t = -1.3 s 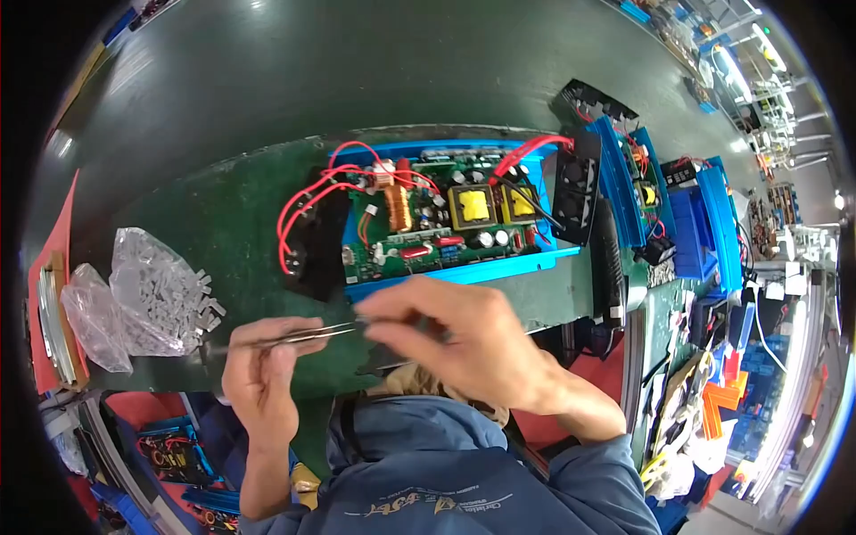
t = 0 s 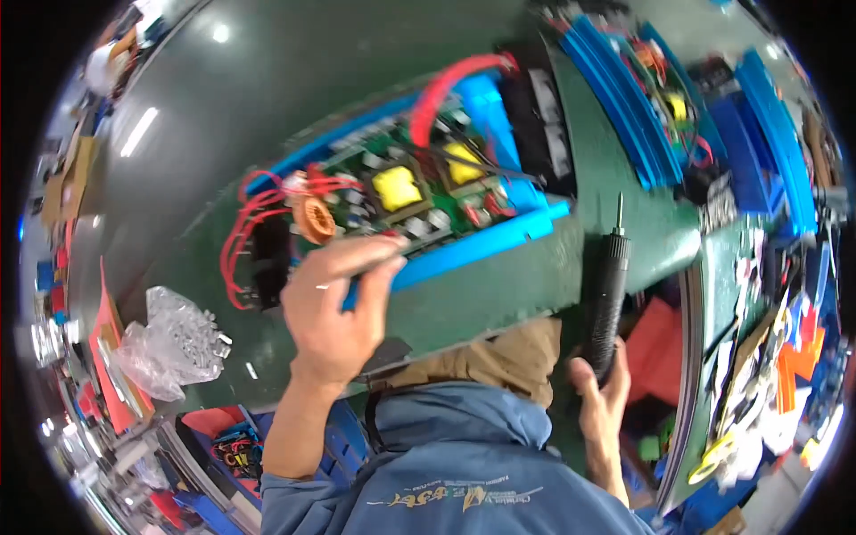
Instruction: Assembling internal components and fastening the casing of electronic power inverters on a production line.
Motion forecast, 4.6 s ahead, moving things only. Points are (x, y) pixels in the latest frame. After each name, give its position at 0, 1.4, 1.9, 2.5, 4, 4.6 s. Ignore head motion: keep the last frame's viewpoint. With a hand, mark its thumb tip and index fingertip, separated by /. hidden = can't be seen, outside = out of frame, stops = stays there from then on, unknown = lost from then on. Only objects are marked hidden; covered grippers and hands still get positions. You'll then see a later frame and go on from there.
metal tweezers: (364, 266) (382, 291) (390, 309) (428, 313) (240, 309) hidden
black electric screwdriver: (609, 301) (508, 365) (504, 369) (502, 370) (502, 375) (475, 379)
left hand: (386, 261)/(380, 249) (399, 276)/(393, 262) (415, 288)/(404, 267) (425, 307)/(425, 272) (237, 356)/(218, 347) (200, 307)/(202, 293)
right hand: (570, 362)/(588, 327) (554, 388)/(503, 402) (561, 386)/(482, 417) (510, 425)/(492, 405) (558, 380)/(516, 369) (503, 396)/(478, 373)

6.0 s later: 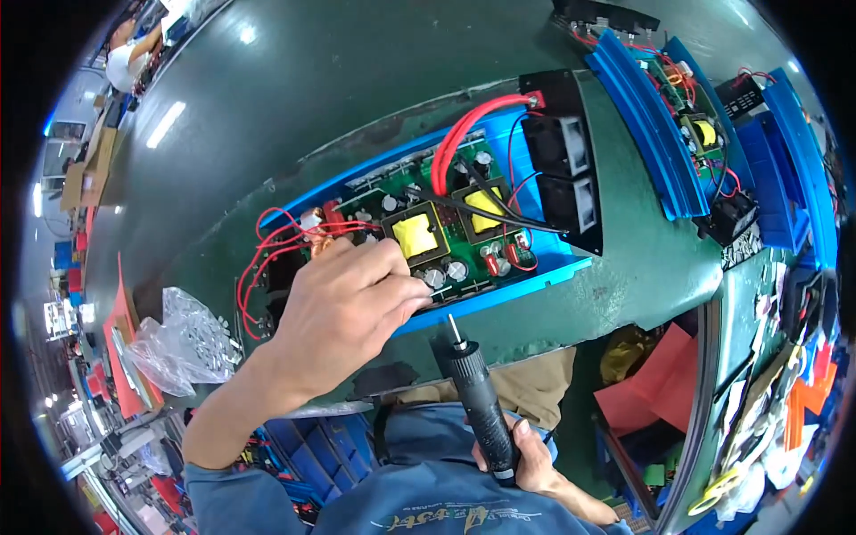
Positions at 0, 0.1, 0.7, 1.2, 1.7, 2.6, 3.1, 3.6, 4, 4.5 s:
black electric screwdriver: (481, 405) (485, 405) (493, 409) (492, 414) (528, 392) (463, 392) (453, 391) (457, 399) (474, 413) (483, 410)
left hand: (409, 305)/(409, 297) (409, 303)/(410, 295) (407, 313)/(416, 299) (401, 336)/(419, 305) (446, 320)/(455, 284) (173, 327)/(171, 318) (325, 277)/(322, 261) (378, 281)/(382, 271) (386, 314)/(400, 302) (387, 336)/(400, 299)
right hand: (524, 416)/(465, 415) (525, 418)/(467, 415) (537, 419)/(475, 424) (539, 422)/(476, 427) (563, 407)/(499, 431) (502, 429)/(485, 401) (488, 426)/(474, 403) (510, 411)/(461, 425) (526, 412)/(455, 432) (518, 422)/(468, 420)

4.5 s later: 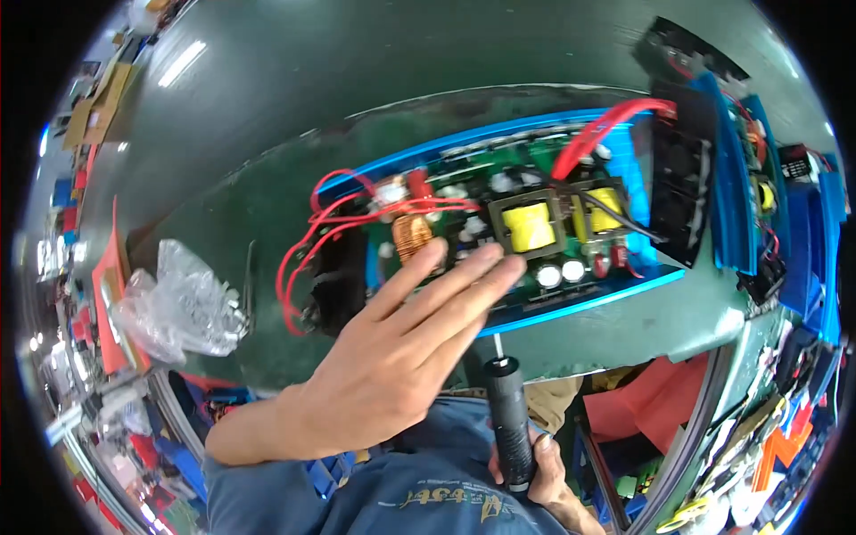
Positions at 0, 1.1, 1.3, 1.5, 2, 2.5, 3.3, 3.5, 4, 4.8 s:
blue open power inverter: (508, 225) (508, 225) (508, 225) (508, 225) (508, 225) (508, 225) (508, 225) (508, 225) (513, 227) outside
black electric screwdriver: (510, 417) (472, 404) (469, 401) (468, 403) (467, 414) (491, 421) (495, 428) (487, 426) (515, 417) (551, 389)
small grey strip: hidden hidden (328, 262) (401, 274) hidden hidden hidden hidden hidden hidden
left hand: (452, 345)/(475, 307) (190, 290)/(186, 278) (312, 280)/(305, 255) (379, 285)/(385, 258) (410, 310)/(414, 300) (423, 321)/(428, 310) (405, 352)/(431, 324) (408, 361)/(429, 327) (463, 351)/(473, 331) outside
right hand: (549, 437)/(488, 422) (504, 444)/(489, 412) (503, 437)/(485, 406) (502, 437)/(481, 406) (515, 429)/(464, 437) (536, 435)/(467, 435) (551, 437)/(472, 445) (527, 446)/(477, 436) (550, 444)/(503, 434) (565, 438)/(555, 411)

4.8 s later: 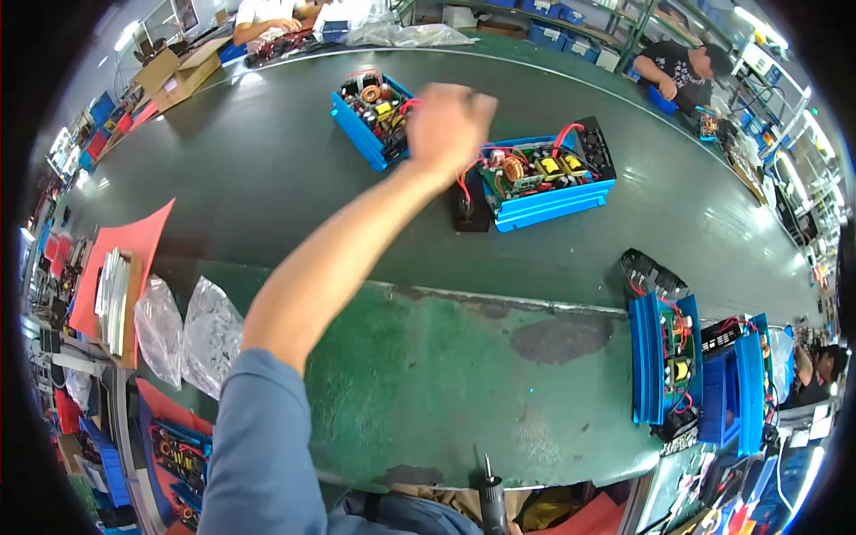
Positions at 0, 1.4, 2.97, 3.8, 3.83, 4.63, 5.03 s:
blue open power inverter: (374, 118) (473, 373) (468, 392) (492, 386) (490, 385) (456, 391) (456, 391)
metal tweezers: (296, 371) (296, 371) (296, 371) (318, 372) (315, 374) hidden hidden
black electric screwdriver: (492, 506) (616, 451) stops
left hand: (488, 104)/(462, 97) (413, 369)/(425, 356) (381, 416)/(355, 366) (301, 422)/(290, 396) (301, 420)/(290, 397) (323, 394)/(322, 382) (298, 388)/(295, 376)
right hand: outside/(494, 523) (623, 401)/(591, 381) (587, 407)/(612, 379) (515, 450)/(508, 438) (514, 448)/(506, 436) (264, 356)/(258, 350) (262, 409)/(254, 395)

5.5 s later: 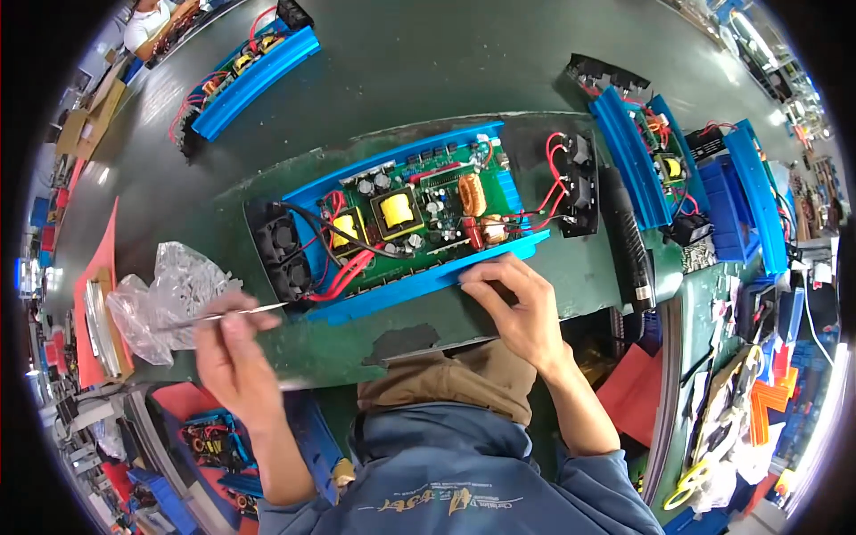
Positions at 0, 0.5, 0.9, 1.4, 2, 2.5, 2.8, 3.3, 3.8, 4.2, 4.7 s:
metal tweezers: (225, 316) (384, 297) (336, 285) (336, 254) (328, 250) (366, 285) (392, 303) (436, 324) hidden hidden hidden
black electric screwdriver: (626, 238) (626, 238) (626, 238) (590, 325) (464, 364) (482, 371) (484, 375) (486, 374) (472, 374) stops
small grey strip: hidden (461, 315) (406, 274) (389, 261) (368, 246) (416, 264) (447, 276) hidden hidden hidden hidden
left hand: (228, 313)/(236, 296) (404, 310)/(396, 285) (360, 288)/(356, 276) (367, 255)/(364, 237) (367, 252)/(359, 230) (394, 278)/(393, 266) (409, 293)/(410, 276) (435, 297)/(435, 277) (360, 258)/(366, 253) (370, 268)/(362, 241) (466, 138)/(470, 119)
right hand: (469, 288)/(468, 280) (472, 319)/(466, 303) (585, 275)/(608, 249) (549, 381)/(570, 353) (457, 420)/(473, 380) (517, 383)/(454, 410) (525, 398)/(478, 421) (491, 440)/(475, 417) (469, 436)/(464, 418) stops

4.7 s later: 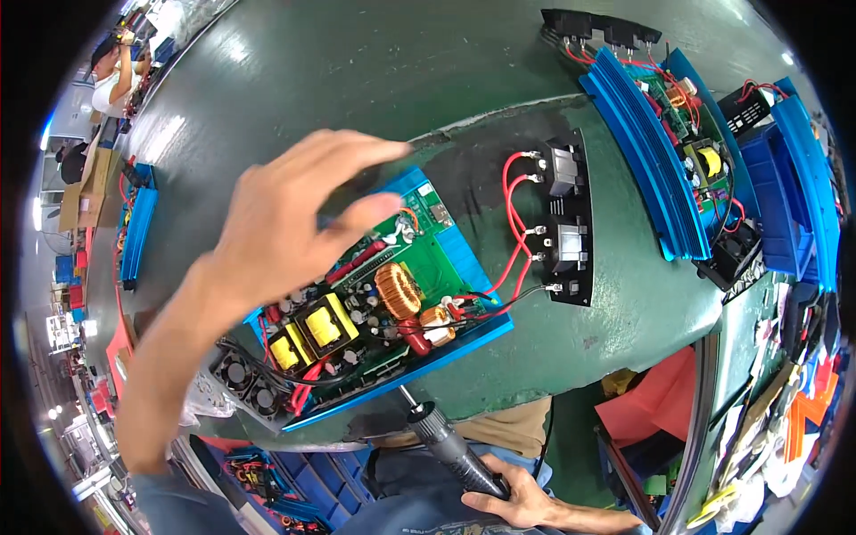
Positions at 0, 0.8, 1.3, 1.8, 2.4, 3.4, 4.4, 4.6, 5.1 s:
metal tweezers: hidden (379, 172) (354, 307) (344, 440) (394, 439) (216, 383) (261, 441) (229, 423) hidden
black electric screwdriver: (455, 452) (451, 457) (449, 455) (465, 453) (471, 452) (612, 282) (599, 346) stops
left hand: (377, 200)/(382, 165) (422, 169)/(416, 185) (316, 184)/(327, 180) (343, 388)/(335, 359) (376, 410)/(375, 379) (217, 380)/(210, 375) (255, 435)/(276, 423) (237, 433)/(231, 411) (276, 414)/(254, 385)
right hand: (458, 501)/(462, 477) (455, 510)/(458, 479) (457, 510)/(453, 479) (464, 506)/(466, 483) (510, 467)/(465, 464) (620, 322)/(640, 282) (401, 425)/(398, 416) (409, 409)/(405, 390) (397, 395)/(363, 373)

